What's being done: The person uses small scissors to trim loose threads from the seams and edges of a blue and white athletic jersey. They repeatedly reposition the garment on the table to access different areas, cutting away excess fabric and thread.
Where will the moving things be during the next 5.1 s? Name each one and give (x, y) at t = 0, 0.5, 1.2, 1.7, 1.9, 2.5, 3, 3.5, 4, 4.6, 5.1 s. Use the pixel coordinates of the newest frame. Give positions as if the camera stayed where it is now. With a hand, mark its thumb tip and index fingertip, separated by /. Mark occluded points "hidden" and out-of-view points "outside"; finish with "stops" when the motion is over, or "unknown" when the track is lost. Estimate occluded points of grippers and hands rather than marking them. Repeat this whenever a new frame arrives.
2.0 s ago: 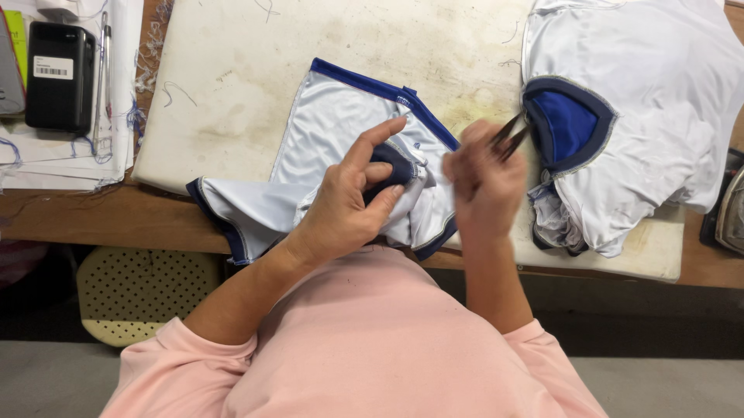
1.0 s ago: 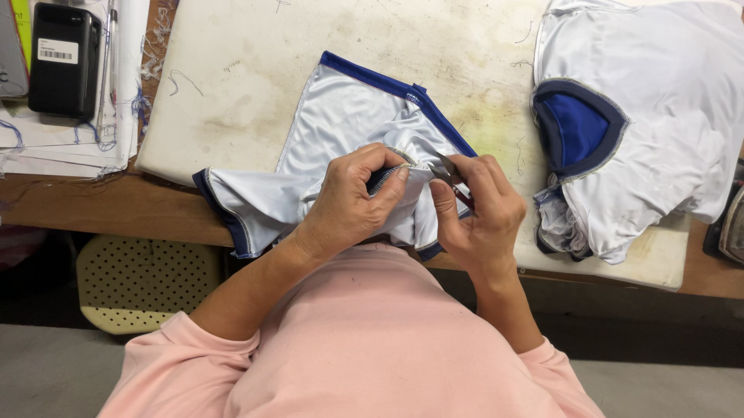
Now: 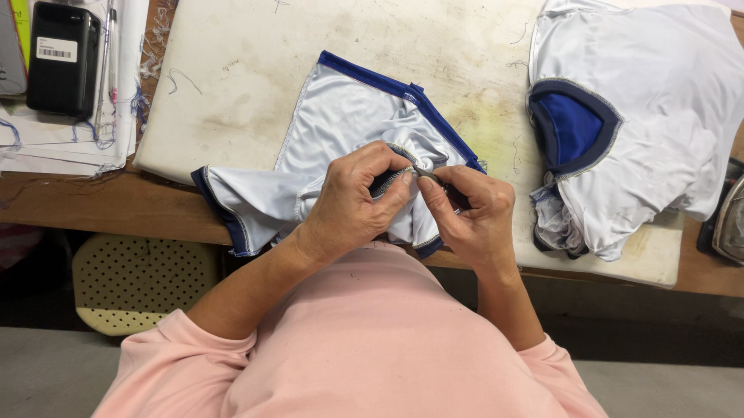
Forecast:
white jersey with blue trim: (355, 142) (360, 135) (356, 136) (351, 143) (354, 133) (368, 185) (372, 185) (372, 183) (495, 67) (398, 123) (567, 116)
small dark thread snips: (442, 186) (442, 174) (430, 195) (443, 175) (434, 175) (441, 137) (431, 146) (432, 150) (443, 143) (456, 134) hidden
left hand: (411, 177)/(410, 173) (403, 171)/(400, 165) (397, 172)/(404, 152) (400, 175)/(407, 151) (404, 170)/(411, 147) (396, 152)/(401, 127) (387, 143)/(391, 121) (390, 144)/(394, 123) (376, 93)/(389, 89) (358, 140)/(379, 88) (340, 147)/(348, 112)
right hand: (421, 180)/(427, 180) (413, 173)/(420, 167) (406, 189)/(410, 182) (405, 172)/(422, 158) (405, 162)/(417, 163) (420, 136)/(430, 131) (405, 143)/(418, 137) (410, 152)/(412, 133) outside (434, 134)/(435, 132) outside

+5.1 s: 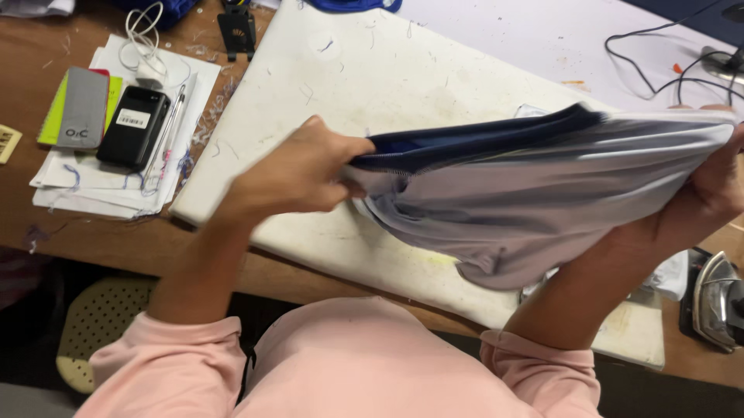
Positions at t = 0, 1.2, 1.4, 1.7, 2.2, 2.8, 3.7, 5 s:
white jersey with blue trim: (535, 192) (393, 223) (391, 223) (393, 223) (391, 223) (379, 207) (366, 168) (374, 169)
small dark thread snips: hidden (436, 179) (439, 188) (409, 207) (403, 206) (440, 217) (485, 230) (441, 249)
left hand: (356, 200)/(364, 175) (381, 205)/(398, 202) (384, 206)/(405, 194) (385, 210)/(404, 193) (385, 215)/(404, 197) (303, 209)/(269, 159) (453, 249)/(467, 236) (418, 253)/(443, 223)
right hand: (702, 137)/(660, 146) (410, 185)/(411, 187) (435, 186)/(422, 194) (420, 205)/(412, 224) (412, 205)/(407, 225) (487, 223)/(504, 220) (484, 228)/(474, 236) (456, 242)/(437, 260)

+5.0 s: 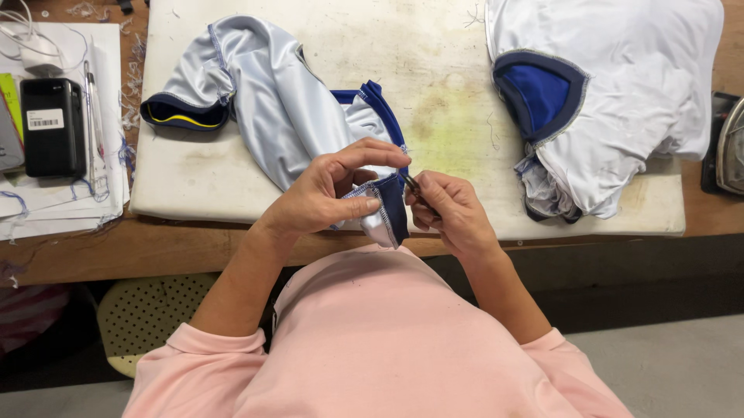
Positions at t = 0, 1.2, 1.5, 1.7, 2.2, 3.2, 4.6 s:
white jersey with blue trim: (296, 122) (296, 125) (304, 123) (302, 123) (301, 125) (307, 137) (290, 126)
small dark thread snips: (414, 189) (435, 177) (413, 188) (410, 189) (409, 189) hidden (434, 186)
left hand: (379, 207)/(401, 164) (398, 194)/(403, 174) (389, 187)/(399, 177) (391, 191)/(401, 179) (390, 194)/(401, 180) (263, 176)/(276, 155) (390, 202)/(391, 170)
right hand: (428, 177)/(412, 202) (417, 175)/(409, 172) (420, 185)/(411, 193) (413, 188)/(407, 198) (415, 186)/(406, 200) (402, 197)/(395, 177) (406, 194)/(411, 189)

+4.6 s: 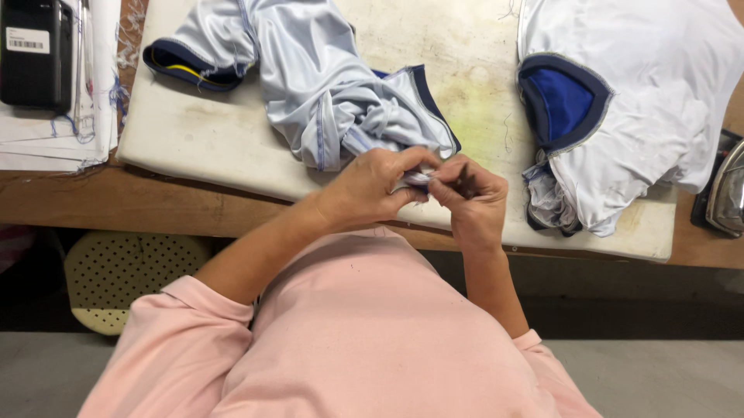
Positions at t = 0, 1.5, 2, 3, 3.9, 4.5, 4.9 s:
white jersey with blue trim: (325, 93) (333, 113) (333, 112) (337, 114) (330, 116) stops
small dark thread snips: (463, 180) (424, 181) (421, 181) (433, 178) (467, 173) (423, 213) (428, 188)
left hand: (417, 190)/(426, 156) (401, 198)/(424, 166) (399, 201)/(422, 168) (402, 198)/(425, 156) (404, 191)/(399, 159) (372, 209)/(368, 201) (370, 204)/(371, 196)
right hand: (431, 184)/(438, 179) (419, 185)/(421, 191) (421, 185)/(421, 195) (428, 188)/(420, 183) (442, 178)/(440, 180) (393, 209)/(395, 187) (402, 181)/(411, 181)

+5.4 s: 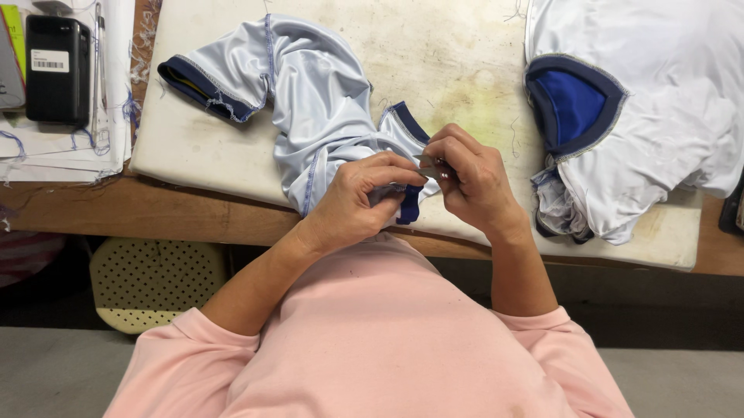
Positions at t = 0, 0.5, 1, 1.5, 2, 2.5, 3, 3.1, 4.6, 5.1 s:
small dark thread snips: (437, 167) (455, 191) (460, 192) (465, 193) (460, 196) (451, 190) (446, 189) (473, 183) (474, 155) (509, 163)
left hand: (396, 196)/(417, 183) (403, 200)/(434, 175) (401, 201)/(435, 177) (404, 202)/(437, 177) (404, 199)/(443, 167) (415, 207)/(420, 138) (396, 190)/(410, 175) (394, 180)/(404, 168) (408, 188)/(405, 157) (404, 182)/(402, 166)
right hand: (441, 164)/(433, 153) (442, 189)/(449, 195) (438, 187)/(444, 195) (439, 186)/(444, 196) (437, 197)/(437, 196) (421, 194)/(426, 187) (415, 185)/(419, 175) (435, 174)/(437, 171) (450, 158)/(446, 165) (486, 149)/(488, 149)

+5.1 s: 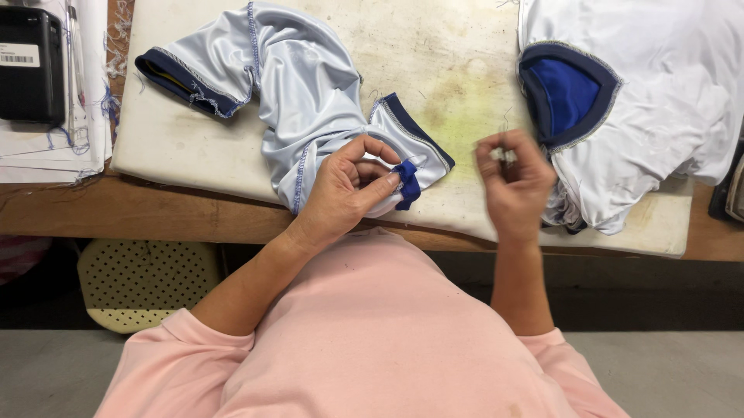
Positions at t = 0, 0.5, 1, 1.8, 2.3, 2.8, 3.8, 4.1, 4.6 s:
white jersey with blue trim: (314, 111) (316, 110) (319, 113) (284, 132) (293, 120) (469, 58) (459, 161) (454, 157) (463, 172)
small dark thread snips: (505, 160) (452, 171) (465, 173) (465, 171) (539, 135) (624, 95) (415, 79) (387, 122) (402, 86)
left hand: (399, 180)/(397, 164) (402, 183)/(398, 180) (379, 185)/(411, 164) (423, 198)/(450, 145) (250, 111)/(225, 114) outside (354, 156)/(343, 121) (359, 177)/(326, 81) (350, 187)/(360, 146)
right hand: (482, 146)/(484, 146) (425, 170)/(427, 175) (466, 156)/(444, 172) (445, 184)/(459, 162) (356, 194)/(362, 157) (600, 114)/(609, 81) (387, 97)/(384, 102) (367, 139)/(366, 132) (383, 103)/(377, 109)

